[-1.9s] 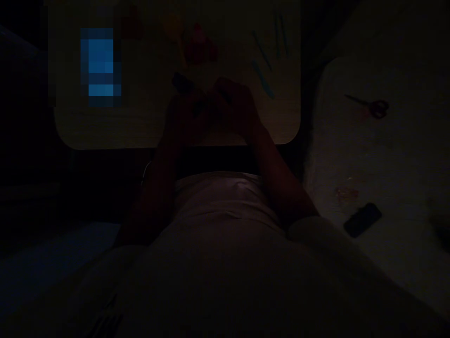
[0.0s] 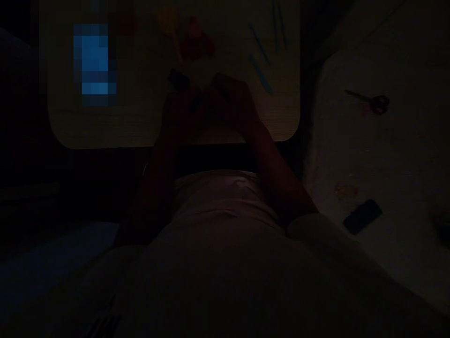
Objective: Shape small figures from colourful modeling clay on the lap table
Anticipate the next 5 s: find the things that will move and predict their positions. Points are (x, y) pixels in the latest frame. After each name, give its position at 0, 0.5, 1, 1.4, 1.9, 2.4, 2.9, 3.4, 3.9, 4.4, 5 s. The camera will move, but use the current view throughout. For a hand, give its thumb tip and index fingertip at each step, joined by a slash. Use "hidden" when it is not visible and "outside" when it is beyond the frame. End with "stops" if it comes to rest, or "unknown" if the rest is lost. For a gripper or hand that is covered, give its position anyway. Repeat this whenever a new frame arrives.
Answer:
right hand: (200, 77)/(215, 98) (199, 77)/(214, 100) (198, 80)/(210, 100) (200, 79)/(211, 99) (203, 80)/(212, 98) (197, 81)/(209, 99) (199, 81)/(211, 100) (198, 80)/(210, 100) (199, 78)/(211, 99) (199, 84)/(212, 103) (202, 88)/(214, 105)

